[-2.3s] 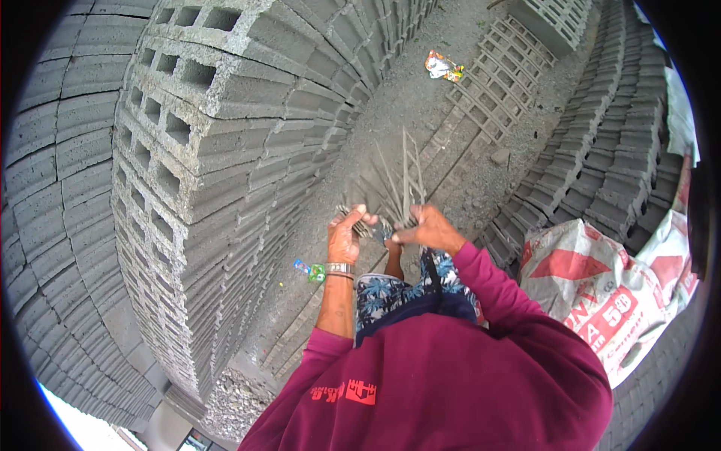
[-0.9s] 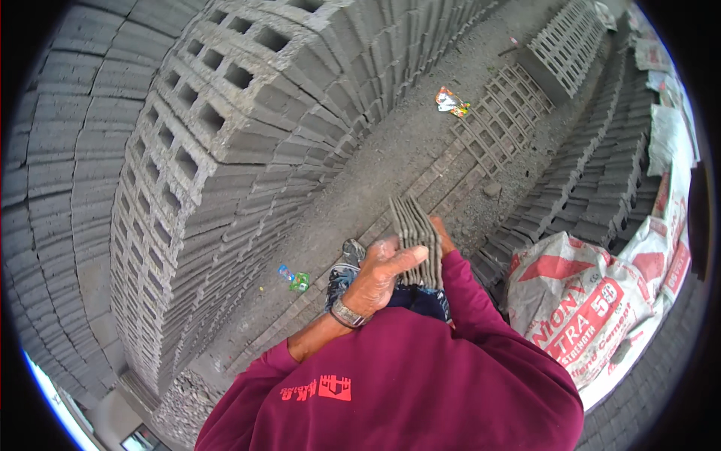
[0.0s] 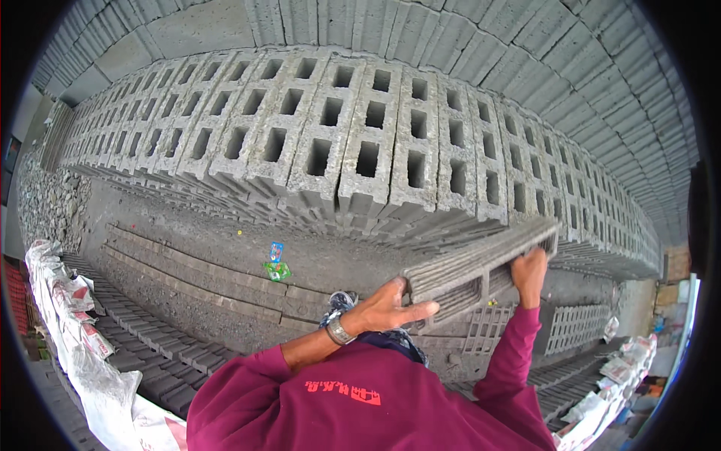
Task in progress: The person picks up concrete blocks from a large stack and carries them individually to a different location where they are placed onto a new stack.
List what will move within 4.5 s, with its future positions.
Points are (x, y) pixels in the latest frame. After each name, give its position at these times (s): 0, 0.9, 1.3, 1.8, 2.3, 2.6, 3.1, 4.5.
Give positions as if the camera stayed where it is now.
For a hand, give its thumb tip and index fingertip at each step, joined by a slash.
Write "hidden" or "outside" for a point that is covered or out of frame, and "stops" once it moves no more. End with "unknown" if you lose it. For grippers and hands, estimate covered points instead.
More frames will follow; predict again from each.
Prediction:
bundle of thin gray block pallets: (482, 271) (361, 144) (344, 117) (344, 117) hidden hidden hidden hidden
bunch of thin gray ladder-like frames: (479, 333) (479, 333) (479, 333) (479, 333) (479, 333) (479, 333) (475, 328) (505, 338)
left hand: (434, 307)/(420, 293) (334, 219)/(357, 228) (323, 298)/(317, 304) (472, 263)/(459, 261) (505, 302)/(498, 300) (484, 306)/(479, 302) (481, 308)/(481, 303) (504, 327)/(501, 325)
right hand: (517, 254)/(521, 254) (366, 113)/(375, 93) (467, 321)/(473, 319) (498, 365)/(494, 369) (513, 336)/(507, 339) (496, 324)/(492, 327) (495, 325)/(491, 325) (496, 334)/(492, 334)

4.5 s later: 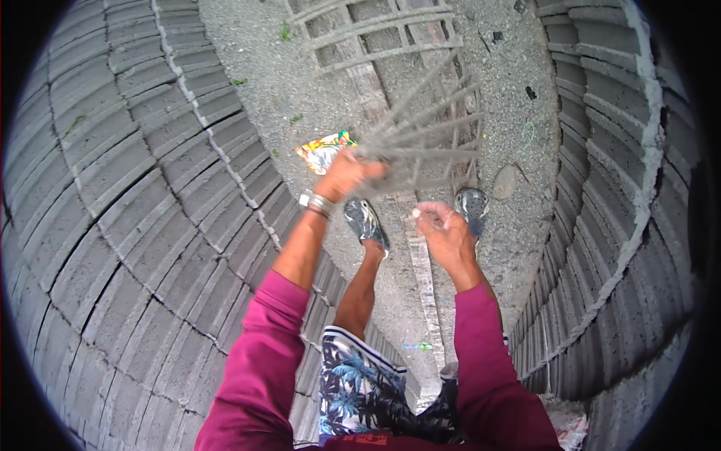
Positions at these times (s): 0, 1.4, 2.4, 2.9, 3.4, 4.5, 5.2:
bunch of thin gray ladder-like frames: (422, 141) (185, 84) (187, 75) (198, 75) (177, 188) (352, 431) (323, 432)
bunch of thin gray ladder-like frames: (377, 28) (346, 17) outside outside outside hidden hidden
left hand: (387, 170)/(386, 162) (188, 99)/(193, 106) (186, 88)/(194, 90) (203, 87)/(209, 93) (198, 224)/(201, 226) (338, 408)/(342, 406) (314, 440)/(315, 438)
right hand: (417, 216)/(420, 212) (302, 43)/(318, 39) outside (289, 18)/(312, 12) outside unknown

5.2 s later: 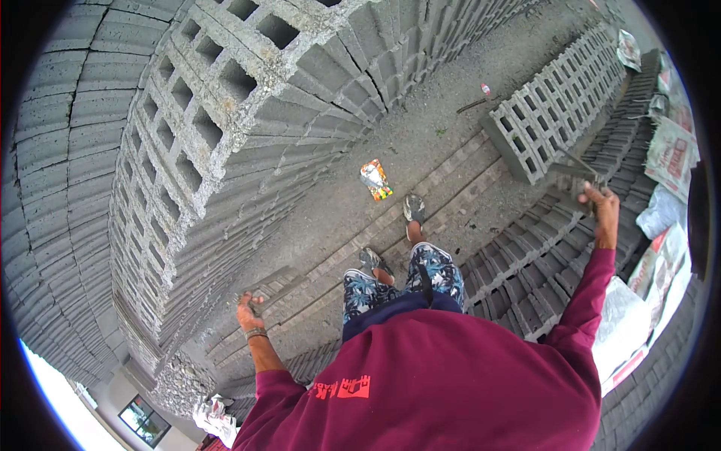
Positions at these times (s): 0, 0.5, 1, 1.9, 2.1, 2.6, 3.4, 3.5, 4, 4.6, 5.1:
bunch of thin gray ladder-like frames: (268, 289) (373, 210) (262, 303) (315, 284) (324, 299) (280, 299) (250, 325) (246, 331) (182, 352) (136, 334) (137, 329)
bunch of thin gray ladder-like frames: (578, 178) (407, 215) (556, 166) (353, 266) (330, 296) (281, 298) (250, 325) (246, 331) (182, 352) (136, 334) (137, 329)
left hand: (251, 291)/(250, 290) (367, 212)/(366, 212) (250, 300)/(251, 301) (323, 282)/(331, 278) (307, 305)/(319, 301) (259, 316)/(275, 303) (208, 384)/(220, 374) (205, 385)/(216, 378) (179, 388)/(188, 374) (153, 373)/(168, 365) (150, 364)/(168, 363)
right hand: (588, 185)/(587, 186) (409, 240)/(413, 229) (561, 170)/(562, 171) (346, 276)/(351, 271) (328, 288)/(331, 286) (281, 301)/(281, 293) (276, 301)/(277, 295) (270, 308)/(270, 301) (177, 343)/(170, 333) (122, 324)/(115, 317) (127, 327)/(118, 313)

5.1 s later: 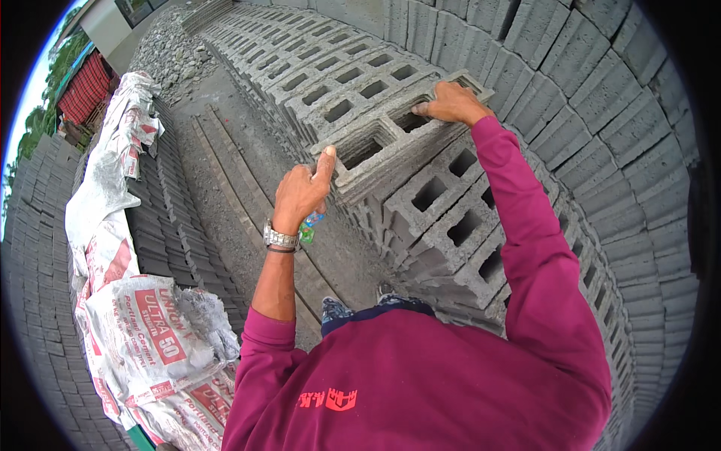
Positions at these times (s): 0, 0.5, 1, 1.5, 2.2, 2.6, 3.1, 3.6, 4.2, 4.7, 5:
bundle of thin gray block pallets: (401, 147) (401, 147) (410, 143) (412, 139) (373, 131) (222, 163) (184, 142) (165, 103) (156, 78) (157, 65) (168, 52)
bunch of thin gray ladder-like frames: (400, 127) (406, 123) (406, 133) (408, 136) (367, 129) (215, 163) (181, 140) (164, 102) (155, 77) (156, 64) (167, 51)
bunch of thin gray ladder-like frames: (400, 127) (406, 123) (406, 133) (408, 136) (367, 129) (215, 163) (181, 140) (164, 102) (155, 77) (156, 64) (167, 51)
left hand: (329, 150)/(320, 197) (271, 267)/(278, 275) (315, 192)/(336, 201) (314, 165)/(341, 168) (261, 157)/(297, 152) (170, 187)/(186, 184) (149, 182)/(160, 177) (135, 136)/(141, 133) (133, 97)/(139, 95) (135, 79)/(140, 78) (147, 62)/(151, 62)
right hand: (419, 110)/(440, 95) (517, 90)/(521, 99) (484, 69)/(477, 92) (472, 69)/(461, 87) (480, 47)/(473, 47) (299, 82)/(299, 92) (219, 92)/(218, 101) (193, 71)/(194, 79) (181, 54)/(180, 60) (177, 47)/(176, 53) (186, 37)/(186, 42)

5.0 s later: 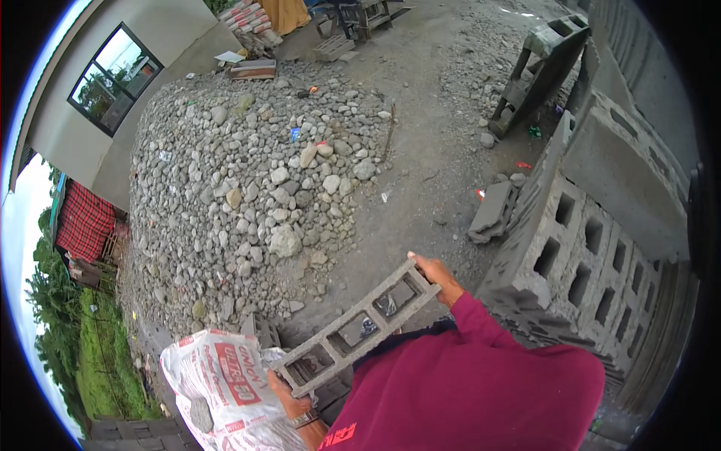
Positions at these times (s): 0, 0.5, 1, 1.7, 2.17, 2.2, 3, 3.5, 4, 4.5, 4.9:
bundle of thin gray block pallets: (356, 329) (374, 149) (389, 74) (388, 33) (367, 20) (365, 20) (348, 52) (344, 57) (345, 51) stops
bunch of thin gray ladder-like frames: (356, 329) (375, 157) (390, 81) (389, 36) (368, 22) (366, 21) (349, 54) (344, 60) (343, 44) (346, 53) (345, 53)
bunch of thin gray ladder-like frames: (356, 329) (374, 153) (390, 78) (388, 36) (368, 22) (367, 22) (349, 53) (344, 58) (345, 51) stops
left hand: (266, 370)/(279, 359) (297, 153)/(311, 156) (333, 76)/(344, 80) (347, 38)/(355, 40) (334, 27)/(342, 28) (333, 28)/(341, 29) (325, 62)/(326, 66) (322, 67)/(325, 71) (330, 49)/(329, 52) (342, 57)/(339, 57) (341, 57)/(339, 56)
right hand: (410, 253)/(406, 269) (442, 130)/(434, 143) (440, 70)/(435, 78) (423, 29)/(425, 36) (395, 14)/(393, 20) (393, 12)/(391, 18) (364, 41)/(364, 45) (355, 48)/(358, 53) (353, 39)/(353, 39) (357, 49)/(355, 47) (357, 48)/(355, 47)

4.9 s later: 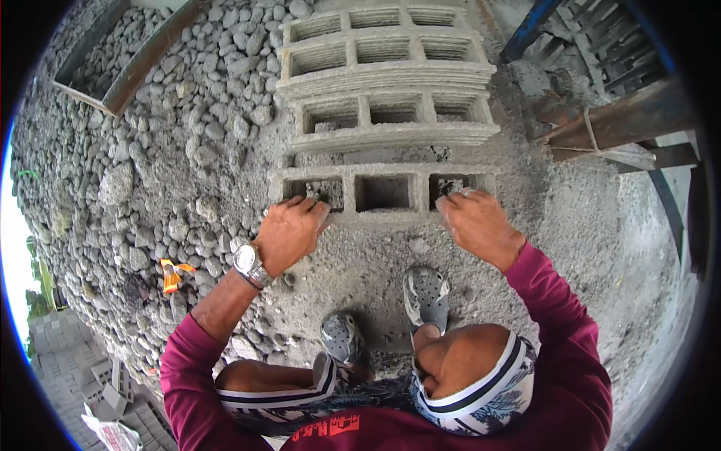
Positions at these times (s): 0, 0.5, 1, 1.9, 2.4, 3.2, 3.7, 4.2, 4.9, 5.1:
bunch of thin gray ladder-like frames: (383, 192) (383, 190) (399, 150) (401, 103) stops
bunch of thin gray ladder-like frames: (383, 194) (383, 194) (383, 194) (383, 194) (383, 194) (383, 194) (384, 191) (389, 181) (398, 90) (399, 91)
left hand: (323, 227)/(320, 210) (326, 233)/(323, 208) (321, 191)/(331, 168) (343, 145)/(341, 109) (257, 96)/(265, 78) (276, 188)/(264, 205) (294, 198)/(276, 203) (279, 180)/(270, 192) (295, 99)/(278, 109) (294, 98)/(280, 110)
right hand: (453, 221)/(450, 208) (470, 216)/(462, 204) (491, 182)/(480, 163) (469, 130)/(464, 104) (538, 84)/(507, 65) (489, 186)/(494, 189) (472, 196)/(486, 196) (492, 181)/(502, 183) (497, 92)/(509, 96) (503, 90)/(514, 99)

